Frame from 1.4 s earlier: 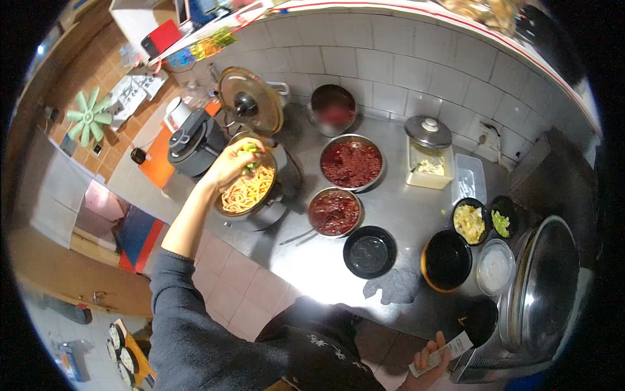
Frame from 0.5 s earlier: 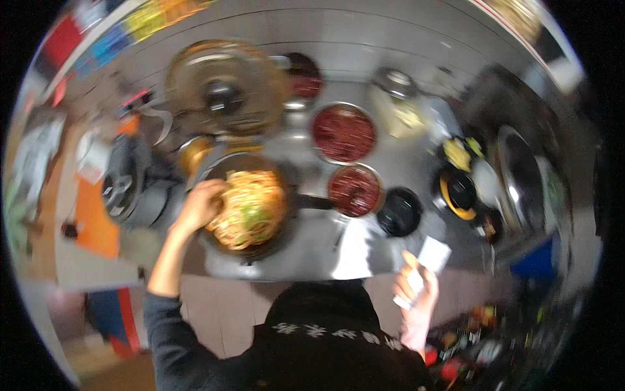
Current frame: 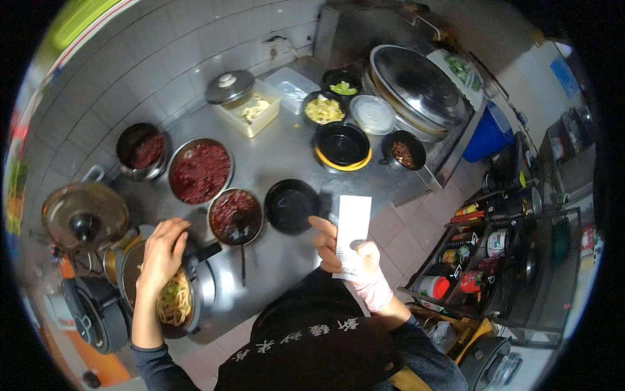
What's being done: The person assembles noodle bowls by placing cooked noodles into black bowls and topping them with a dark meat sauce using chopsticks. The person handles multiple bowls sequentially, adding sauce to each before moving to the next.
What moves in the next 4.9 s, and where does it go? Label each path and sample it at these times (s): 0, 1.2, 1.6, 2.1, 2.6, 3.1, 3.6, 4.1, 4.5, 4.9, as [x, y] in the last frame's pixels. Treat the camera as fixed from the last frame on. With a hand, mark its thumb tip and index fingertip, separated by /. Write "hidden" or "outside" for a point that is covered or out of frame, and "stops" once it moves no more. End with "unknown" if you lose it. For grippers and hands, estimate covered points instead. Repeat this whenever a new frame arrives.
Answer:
white paper order receipt: [352, 236] [430, 149] [428, 151] [428, 154] [430, 160] [416, 154] [291, 214] [210, 241] [125, 137] [99, 175]
hinged glass cooker lid with control panel: [86, 220] [86, 220] [86, 220] [86, 220] [86, 220] [86, 220] [86, 220] [86, 220] [86, 220] [94, 231]
handful of chopped green vegetables: hidden hidden hidden [316, 93] [323, 84] [248, 167] [145, 332] [164, 297] stops
left hand: [183, 237]/[185, 225] [321, 102]/[326, 94] [321, 98]/[326, 96] [324, 92]/[327, 88] [334, 79]/[334, 79] [243, 130]/[251, 132] [142, 334]/[133, 324] [121, 307]/[123, 293] [164, 352]/[166, 347] [209, 338]/[200, 336]
right hand: [365, 247]/[314, 221] [443, 159]/[412, 142] [442, 158]/[406, 143] [441, 161]/[407, 146] [443, 168]/[407, 150] [432, 164]/[387, 144] [319, 222]/[251, 209] [223, 242]/[206, 245] [116, 139]/[115, 140] [95, 184]/[100, 188]

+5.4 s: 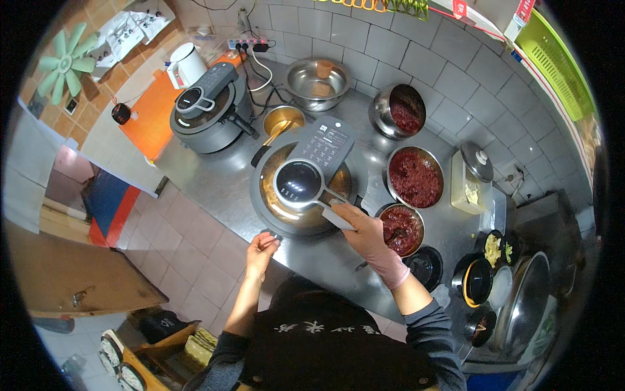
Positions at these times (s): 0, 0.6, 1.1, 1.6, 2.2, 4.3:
white paper order receipt: [339, 217] [339, 216] [340, 217] [341, 217] [341, 218] [277, 263]
hinged glass cooker lid with control panel: [303, 186] [302, 185] [303, 186] [303, 185] [303, 185] [301, 169]
left hand: [277, 243]/[269, 233] [269, 235]/[276, 239] [267, 233]/[279, 240] [275, 240]/[279, 243] [279, 238]/[277, 237] [258, 306]/[261, 305]
right hand: [346, 226]/[337, 206] [343, 223]/[337, 207] [344, 224]/[338, 206] [343, 222]/[338, 206] [342, 221]/[338, 207] [271, 273]/[264, 265]

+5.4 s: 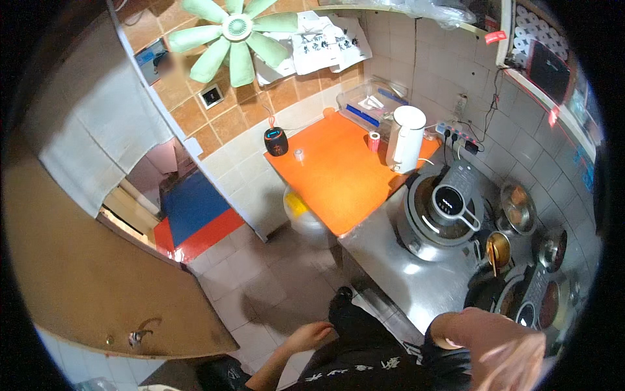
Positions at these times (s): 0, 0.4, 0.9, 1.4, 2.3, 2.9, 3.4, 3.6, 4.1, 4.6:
white paper order receipt: [517, 272] [496, 148] [445, 139] [413, 164] [391, 147] [390, 145] [380, 131] [369, 129] [361, 132] [361, 136]
small whitish tape roll core: [299, 153] [299, 153] [310, 152] [335, 122] stops
red sticker strip: hidden hidden hidden hidden hidden [379, 148] [360, 112] [369, 102] [367, 108] [372, 115]
left hand: [329, 330]/[331, 326] [312, 257]/[313, 256] [312, 157]/[304, 155] [338, 132]/[331, 124] [386, 148]/[385, 143] [375, 147]/[375, 147] [356, 117]/[356, 116] [362, 115]/[364, 109] [354, 122]/[363, 114] [357, 129]/[367, 119]

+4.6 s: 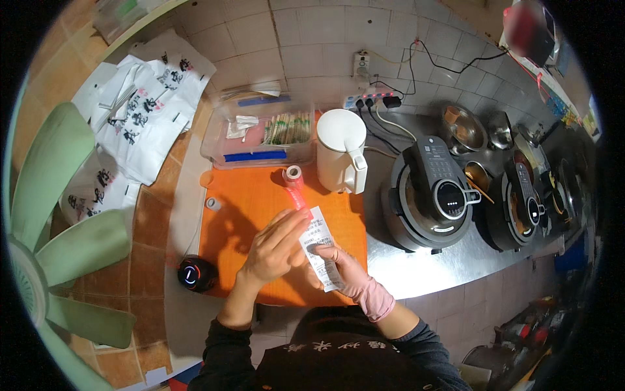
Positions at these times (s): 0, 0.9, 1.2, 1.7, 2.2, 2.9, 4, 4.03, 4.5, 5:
white paper order receipt: [320, 248] [477, 270] [512, 286] [535, 239] [560, 206] [561, 131] stops
red sticker strip: [299, 201] [465, 259] [508, 259] [528, 232] [554, 179] [559, 99] [559, 102] [559, 102] [568, 109] [568, 109]
left hand: [301, 240]/[306, 220] [445, 275]/[470, 272] [498, 273]/[516, 274] [518, 242]/[532, 247] [549, 192]/[559, 195] [563, 103]/[565, 98] [561, 102]/[562, 95] [561, 102]/[563, 93] [572, 175]/[578, 153] [531, 253]/[534, 253]
right hand: [319, 246]/[306, 242] [476, 276]/[469, 265] [511, 273]/[503, 265] [534, 245]/[527, 237] [560, 189]/[556, 184] [560, 112]/[555, 109] [547, 158]/[541, 147] [548, 160]/[542, 149] [571, 197]/[557, 175] [528, 257]/[507, 245]

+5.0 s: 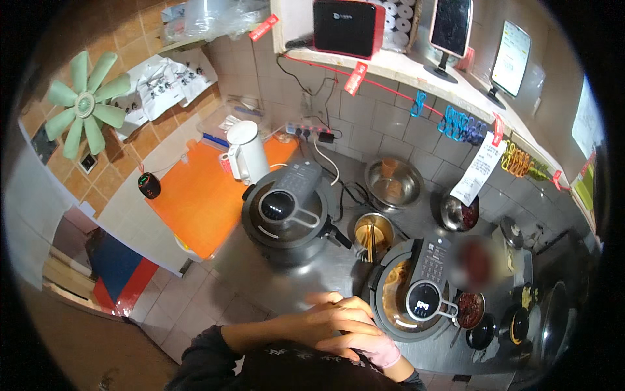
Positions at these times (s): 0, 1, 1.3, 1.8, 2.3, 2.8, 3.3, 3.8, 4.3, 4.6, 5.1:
left hand: [317, 307]/[309, 302] [339, 352]/[356, 336] [323, 357]/[344, 344] [340, 386]/[363, 370] outside outside [500, 351]/[501, 346] [521, 348]/[518, 348] [519, 352]/[514, 353] [518, 351]/[515, 351] [524, 358]/[521, 352]
right hand: [325, 317]/[321, 291] [315, 322]/[315, 315] [315, 325]/[312, 322] [333, 356]/[336, 347] outside outside outside [514, 372]/[512, 369] [507, 375]/[503, 374] outside outside

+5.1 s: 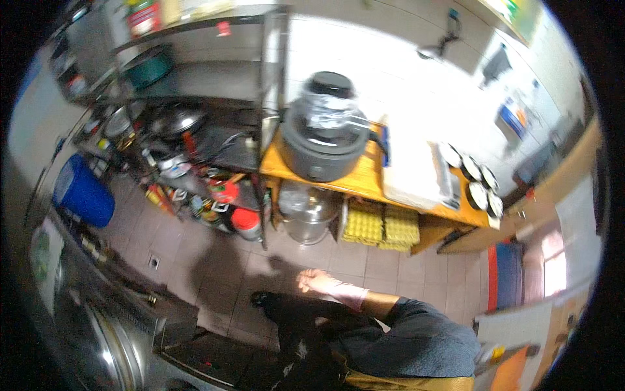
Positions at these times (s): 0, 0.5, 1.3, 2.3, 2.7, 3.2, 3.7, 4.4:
black bowl of white noodles: [477, 196] [477, 196] [480, 216] [262, 225] [178, 309] [161, 338] [163, 343] [155, 365]
left hand: outside [196, 348]/[198, 357] outside outside outside outside outside outside
right hand: [300, 276]/[297, 279] [456, 227]/[450, 228] [483, 223]/[479, 222] [295, 232]/[286, 226] [181, 285]/[181, 282] [153, 311]/[156, 315] [156, 319]/[158, 320] [147, 341]/[149, 344]

